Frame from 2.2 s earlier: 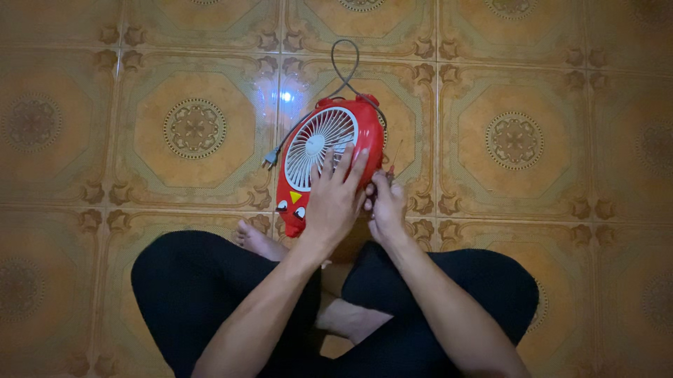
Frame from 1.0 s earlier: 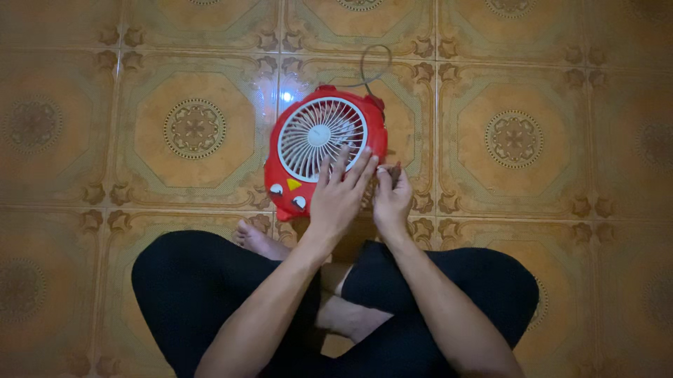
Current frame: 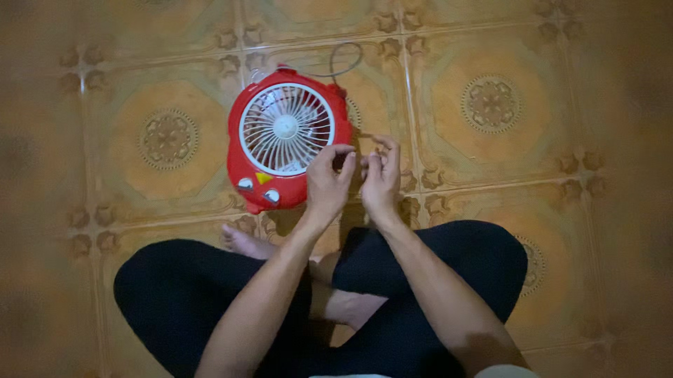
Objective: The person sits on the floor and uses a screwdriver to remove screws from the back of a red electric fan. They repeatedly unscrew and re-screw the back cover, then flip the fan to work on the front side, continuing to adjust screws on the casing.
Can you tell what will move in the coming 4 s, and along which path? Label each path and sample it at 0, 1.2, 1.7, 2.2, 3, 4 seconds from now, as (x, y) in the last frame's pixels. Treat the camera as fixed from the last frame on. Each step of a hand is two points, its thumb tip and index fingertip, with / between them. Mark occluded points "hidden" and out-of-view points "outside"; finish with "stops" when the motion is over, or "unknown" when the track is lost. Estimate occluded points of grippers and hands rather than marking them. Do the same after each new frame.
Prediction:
red bird-shaped electric fan: (287, 136) (287, 136) (287, 136) (295, 153) (281, 174) (315, 202)
small dark-handled screwdriver: (376, 158) (496, 170) (500, 165) (429, 166) (348, 168) (369, 164)
left hand: (351, 156)/(349, 150) (467, 164)/(466, 159) (467, 165)/(465, 153) (372, 162)/(362, 127) (297, 170)/(283, 138) (292, 190)/(286, 160)
right hand: (373, 153)/(375, 139) (497, 169)/(503, 158) (496, 161)/(500, 158) (425, 173)/(421, 154) (346, 177)/(344, 156) (371, 161)/(363, 144)

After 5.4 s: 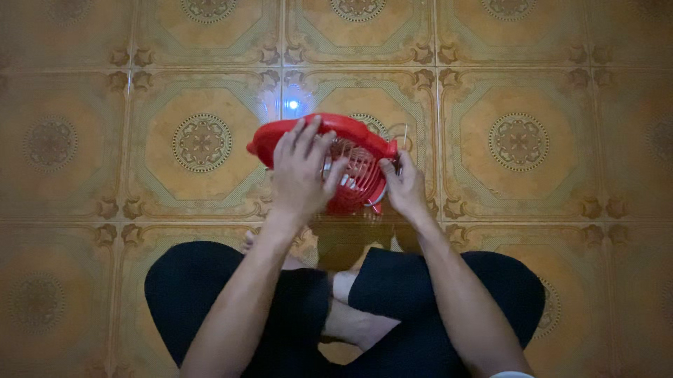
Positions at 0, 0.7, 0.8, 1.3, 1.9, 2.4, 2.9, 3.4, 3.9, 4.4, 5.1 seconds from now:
red bird-shaped electric fan: (328, 160) (318, 164) (316, 168) (306, 174) (302, 169) (301, 167) (299, 170) stops
small dark-handled screwdriver: (403, 153) (385, 173) (383, 177) (379, 176) (412, 158) (395, 163) (386, 164) (380, 168) (382, 167) stops
left hand: (343, 161)/(329, 131) (361, 183)/(335, 135) (359, 183)/(335, 139) (351, 182)/(329, 140) (353, 171)/(326, 135) (353, 165)/(325, 135) (349, 165)/(329, 140) (353, 168)/(332, 142) (352, 167)/(332, 142) (352, 168)/(336, 143) (354, 162)/(360, 145)
right hand: (381, 158)/(384, 155) (375, 170)/(373, 174) (372, 170)/(368, 176) (368, 181)/(377, 176) (401, 153)/(396, 153) (385, 159)/(386, 159) (375, 163)/(382, 156) (369, 169)/(374, 159) stops

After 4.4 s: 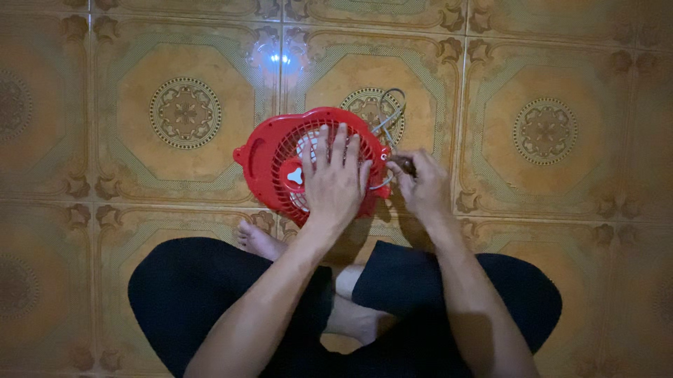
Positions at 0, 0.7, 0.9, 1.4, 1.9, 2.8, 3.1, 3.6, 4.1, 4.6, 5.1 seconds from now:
left hand: (368, 164)/(353, 136) (371, 158)/(378, 140) (386, 173)/(398, 150) (392, 165)/(386, 152) (390, 164)/(396, 152) (393, 167)/(387, 146) (384, 162)/(396, 146) (391, 168)/(397, 142) (398, 164)/(398, 140) (395, 165)/(395, 142) (394, 165)/(393, 147)
right hand: (389, 165)/(398, 156) (388, 165)/(397, 154) (394, 164)/(396, 157) (389, 168)/(389, 146) (393, 163)/(389, 148) (390, 166)/(390, 149) (389, 161)/(387, 150) (395, 163)/(394, 150) stops

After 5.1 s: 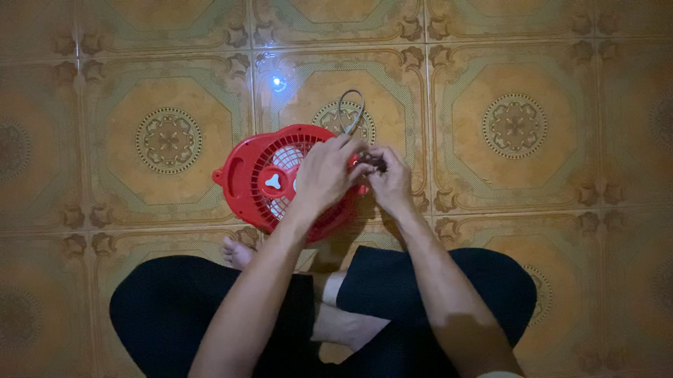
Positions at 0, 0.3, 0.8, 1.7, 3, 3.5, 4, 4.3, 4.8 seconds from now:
small dark-handled screwdriver: (373, 162) (369, 158) (366, 160) (367, 159) (357, 160) (359, 162) (367, 162) (407, 138) (399, 167)
left hand: (366, 168)/(362, 151) (367, 164)/(358, 148) (368, 166)/(363, 148) (365, 162)/(369, 145) (369, 168)/(361, 148) (372, 173)/(361, 155) (355, 165)/(355, 149) (357, 164)/(351, 150) (328, 151)/(323, 136)
right hand: (370, 165)/(369, 155) (373, 168)/(367, 144) (370, 168)/(361, 150) (373, 165)/(366, 150) (371, 165)/(369, 147) (371, 170)/(365, 150) (378, 158)/(382, 151) (406, 150)/(416, 129) (389, 165)/(400, 149)

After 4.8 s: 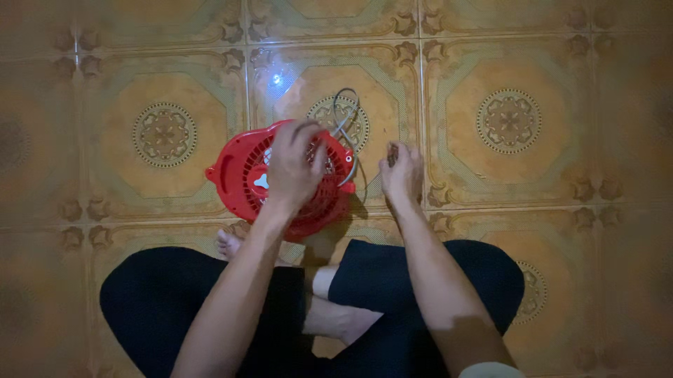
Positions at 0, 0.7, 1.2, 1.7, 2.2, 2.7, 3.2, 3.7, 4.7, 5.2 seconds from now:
red bird-shaped electric fan: (282, 178) (286, 185) (279, 177) (284, 168) (369, 65) (369, 65) (369, 65) (360, 85) (353, 98) (360, 68)
small dark-handled screwdriver: (392, 155) (356, 180) (356, 180) (356, 180) (356, 180) (356, 180) (356, 180) (356, 180) hidden hidden
left hand: (323, 144)/(318, 129) (237, 168)/(222, 184) (230, 164)/(219, 161) (301, 211)/(243, 171) (313, 183)/(296, 159) (342, 160)/(342, 155) (336, 133)/(340, 134) (344, 143)/(340, 144) (326, 165)/(325, 159) (330, 159)/(325, 155)
right hand: (383, 160)/(394, 144) (354, 165)/(353, 156) (356, 162)/(344, 153) (349, 176)/(339, 167) (334, 174)/(330, 174) (383, 146)/(375, 147) (405, 142)/(416, 143) (409, 146)/(427, 139) (346, 166)/(356, 143) (355, 145)/(366, 121)

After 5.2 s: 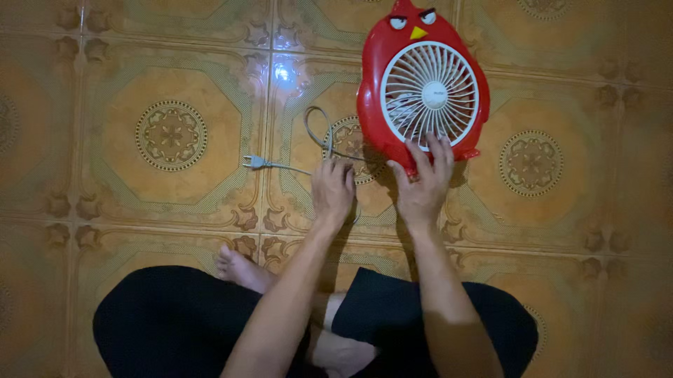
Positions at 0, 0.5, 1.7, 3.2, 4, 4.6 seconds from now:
red bird-shaped electric fan: (425, 90) (416, 90) (428, 82) (428, 82) (423, 126) (412, 130)
left hand: (353, 170)/(348, 164) (358, 160)/(360, 147) (428, 181)/(426, 184) (483, 212)/(480, 206) (390, 172)/(362, 160) (379, 176)/(350, 166)
right hand: (390, 164)/(409, 142) (386, 168)/(407, 146) (439, 185)/(440, 185) (518, 214)/(521, 202) (459, 169)/(471, 167) (442, 179)/(460, 164)

